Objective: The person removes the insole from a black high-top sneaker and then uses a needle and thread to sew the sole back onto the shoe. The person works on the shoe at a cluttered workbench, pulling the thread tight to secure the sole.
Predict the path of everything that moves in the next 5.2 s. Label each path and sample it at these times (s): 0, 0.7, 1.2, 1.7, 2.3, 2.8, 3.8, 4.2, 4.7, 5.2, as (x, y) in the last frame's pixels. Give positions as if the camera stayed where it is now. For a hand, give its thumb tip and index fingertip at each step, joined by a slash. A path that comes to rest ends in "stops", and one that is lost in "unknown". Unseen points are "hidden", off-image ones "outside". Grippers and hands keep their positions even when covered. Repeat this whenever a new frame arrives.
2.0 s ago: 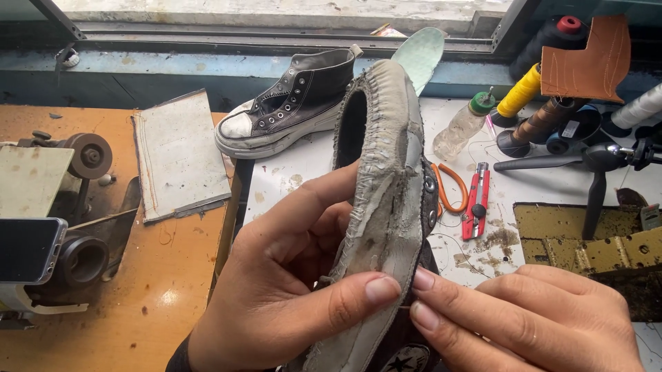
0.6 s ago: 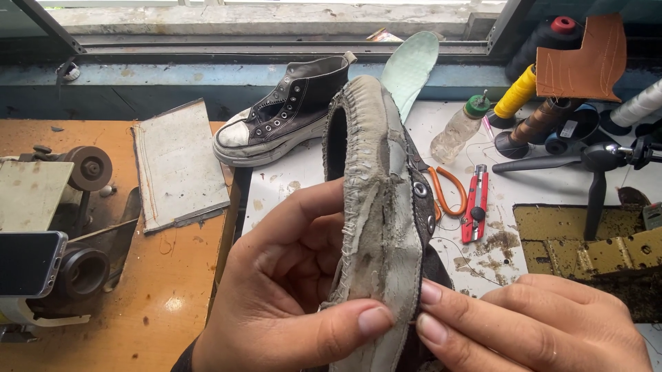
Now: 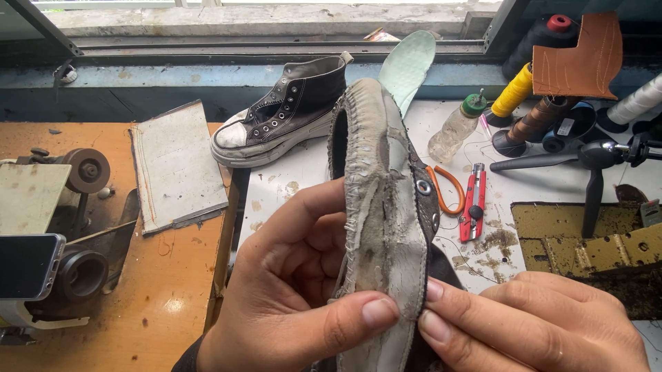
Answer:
black sneaker upper without sole: (383, 229) (382, 227) (377, 227) (380, 229) (381, 235) (384, 236) (378, 234) (410, 238) (393, 230) (386, 231)
orange-handled seam ripper: (471, 339) hidden hidden hidden (447, 309) (502, 338) (487, 339) (557, 277) (503, 341) (488, 338)
left hand: (385, 308)/(376, 187) (386, 306)/(375, 181) (388, 308)/(378, 186) (385, 302)/(368, 181) (392, 314)/(376, 172) (400, 325)/(380, 181) (393, 316)/(379, 183) (420, 345)/(420, 207) (388, 327)/(391, 187) (389, 309)/(386, 185)
right hand: (437, 328)/(422, 309) (450, 334)/(427, 315) (444, 325)/(426, 311) (437, 323)/(429, 306) (451, 325)/(450, 285) (458, 343)/(442, 304) (440, 330)/(420, 308) (548, 297)/(509, 273) (457, 351)/(429, 304) (452, 342)/(427, 304)

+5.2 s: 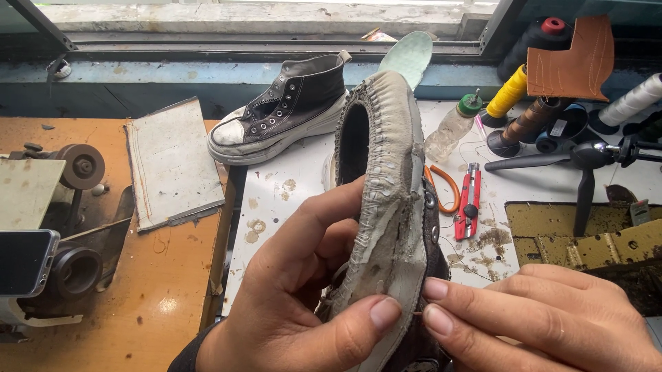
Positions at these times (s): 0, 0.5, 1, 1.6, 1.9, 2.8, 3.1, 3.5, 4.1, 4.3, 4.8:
black sneaker upper without sole: (388, 227) (391, 228) (385, 225) (389, 222) (393, 224) (374, 215) (377, 222) (380, 208) (384, 211) (375, 209) (376, 211)
orange-handled seam ripper: (486, 334) (463, 327) (441, 321) (444, 319) (438, 324) (551, 284) (522, 285) (495, 283) (457, 281) stops
left hand: (391, 305)/(387, 182) (393, 305)/(385, 185) (387, 307)/(373, 182) (392, 305)/(368, 184) (394, 300)/(378, 183) (360, 279)/(352, 170) (353, 286)/(355, 174) (364, 283)/(359, 176) (368, 273)/(367, 175) stops
right hand: (451, 338)/(427, 300) (445, 334)/(420, 302) (438, 338)/(434, 309) (449, 330)/(443, 313) (431, 334)/(440, 302) (608, 310)/(632, 315) (653, 299)/(636, 286) (512, 292)/(516, 253) (442, 282)/(411, 270) (440, 292)/(408, 274) (440, 281)/(410, 272)

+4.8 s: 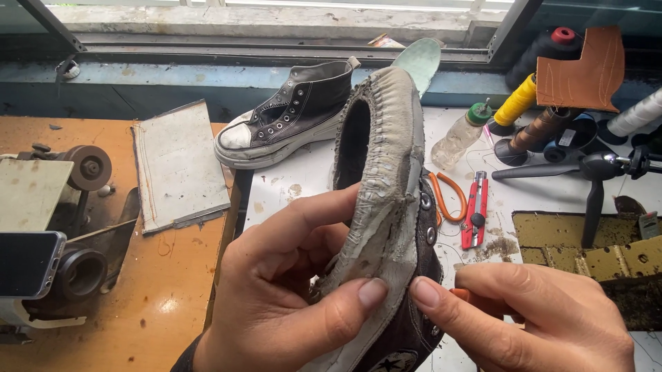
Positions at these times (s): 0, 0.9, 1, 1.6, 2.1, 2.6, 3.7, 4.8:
black sneaker upper without sole: (385, 225) (381, 231) (384, 230) (400, 235) (397, 235) (390, 233) (381, 215) (391, 223)
orange-handled seam ripper: (461, 296) (434, 297) (425, 291) (495, 306) hidden hidden (432, 282) (488, 286)
left hand: (379, 289)/(373, 192) (380, 289)/(378, 206) (385, 286)/(381, 205) (382, 290)/(381, 213) (381, 285)/(384, 205) (387, 290)/(385, 215) (400, 293)/(386, 218) (400, 292)/(384, 198)
right hand: (448, 296)/(417, 287) (443, 300)/(430, 282) (430, 294)/(430, 278) (467, 299)/(444, 300) (455, 311)/(433, 286) (447, 296)/(424, 284) (441, 284)/(436, 271) (451, 308)/(467, 255)

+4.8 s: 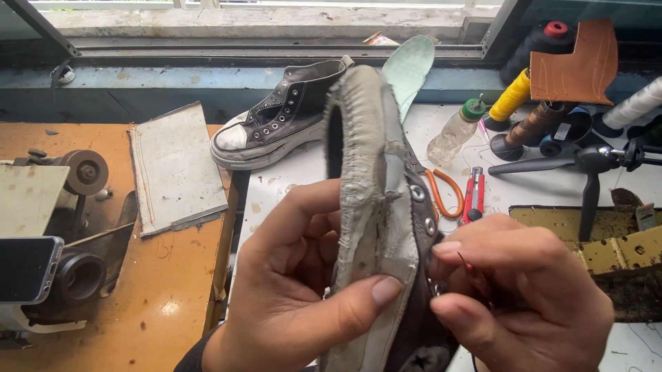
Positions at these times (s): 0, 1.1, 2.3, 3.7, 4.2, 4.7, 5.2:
black sneaker upper without sole: (381, 222) (418, 232) (386, 219) (389, 231) (388, 228) (365, 212) (373, 235)
orange-handled seam ripper: (479, 282) (508, 248) (476, 289) (468, 295) (484, 306) (497, 316) (435, 292)
left hand: (390, 291)/(374, 198) (415, 306)/(422, 270) (396, 276)/(395, 267) (396, 293)/(403, 265) (400, 285)/(396, 281) (402, 294)/(400, 275) (375, 289)/(384, 278)
right hand: (443, 305)/(458, 252) (452, 274)/(514, 228) (468, 292)/(442, 278) (481, 328)/(462, 298) (463, 311)/(436, 288) (475, 301)/(427, 288) (422, 292)/(428, 287)

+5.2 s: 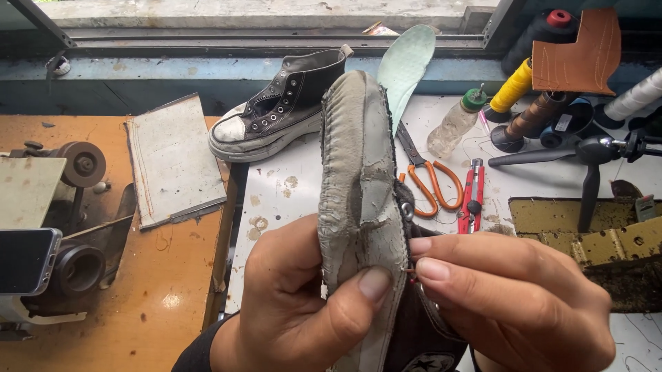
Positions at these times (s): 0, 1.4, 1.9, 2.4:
black sneaker upper without sole: (372, 222) (396, 211) (399, 205) (394, 204)
left hand: (375, 276)/(383, 265) (396, 290)/(390, 285) (392, 285)/(394, 290) (392, 288)/(384, 298)

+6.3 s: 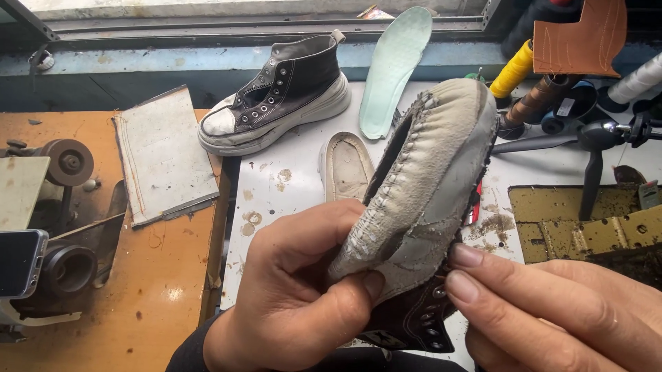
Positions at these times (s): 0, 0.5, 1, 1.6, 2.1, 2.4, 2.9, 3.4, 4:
black sneaker upper without sole: (419, 217) (416, 213) (445, 217) (406, 225) (385, 231) (428, 236) (380, 224) (360, 206) (353, 207)
orange-handled seam ripper: hidden hidden hidden hidden (478, 231) (549, 210) hidden hidden (456, 307)
left hand: (377, 270)/(388, 266) (376, 274)/(395, 263) (396, 296)/(414, 286) (382, 257)/(378, 238) (343, 215)/(346, 217) (419, 329)/(434, 272) (363, 280)/(358, 269) (373, 299)/(362, 291) (369, 283)/(345, 291)

